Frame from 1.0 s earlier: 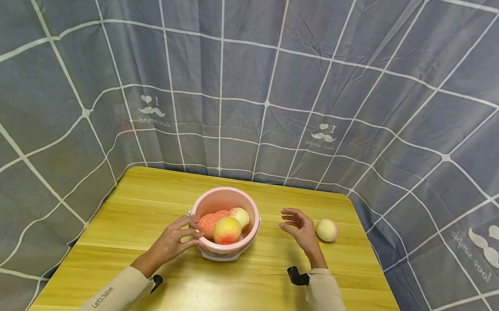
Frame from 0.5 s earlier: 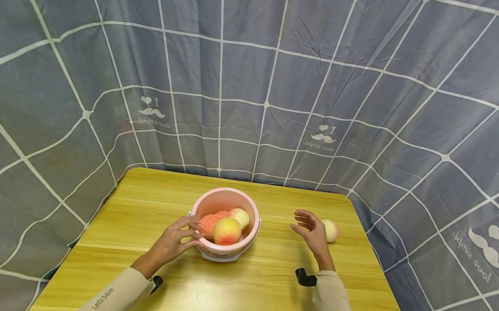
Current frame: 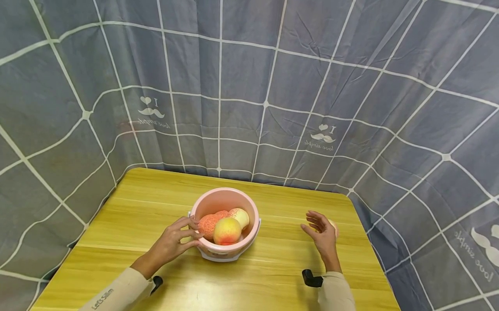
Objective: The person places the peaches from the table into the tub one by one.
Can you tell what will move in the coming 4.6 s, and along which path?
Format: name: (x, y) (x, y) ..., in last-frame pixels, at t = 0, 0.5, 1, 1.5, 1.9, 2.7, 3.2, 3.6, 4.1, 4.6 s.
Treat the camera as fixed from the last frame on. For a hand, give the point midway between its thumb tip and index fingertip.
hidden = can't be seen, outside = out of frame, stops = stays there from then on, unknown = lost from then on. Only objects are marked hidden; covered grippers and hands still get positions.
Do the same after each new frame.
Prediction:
pale yellow peach with pink blush: (329, 230) (329, 230) (329, 230) (329, 230) (329, 230) (327, 230) (327, 230) (326, 231) (322, 234) (314, 235)
right hand: (303, 219) (312, 220) (320, 221) (324, 223) (327, 227) (327, 229) (327, 230) (326, 232) (322, 233) (313, 234)

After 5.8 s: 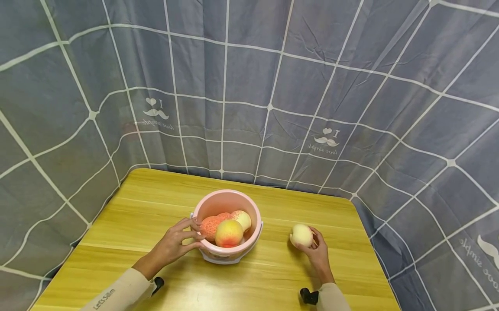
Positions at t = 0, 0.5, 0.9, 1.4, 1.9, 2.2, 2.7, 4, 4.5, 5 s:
pale yellow peach with pink blush: (302, 236) (296, 231) (291, 228) (288, 223) (284, 216) (280, 215) (274, 210) (252, 203) (245, 201) (240, 199)
right hand: (300, 236) (295, 231) (290, 228) (287, 223) (283, 217) (279, 214) (272, 210) (251, 201) (244, 199) (237, 197)

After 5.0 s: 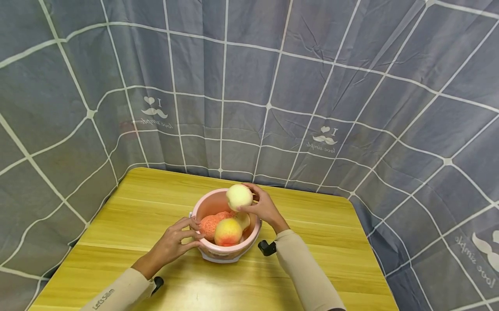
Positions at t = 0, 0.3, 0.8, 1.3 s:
pale yellow peach with pink blush: (239, 198) (236, 199) (221, 206) (221, 206)

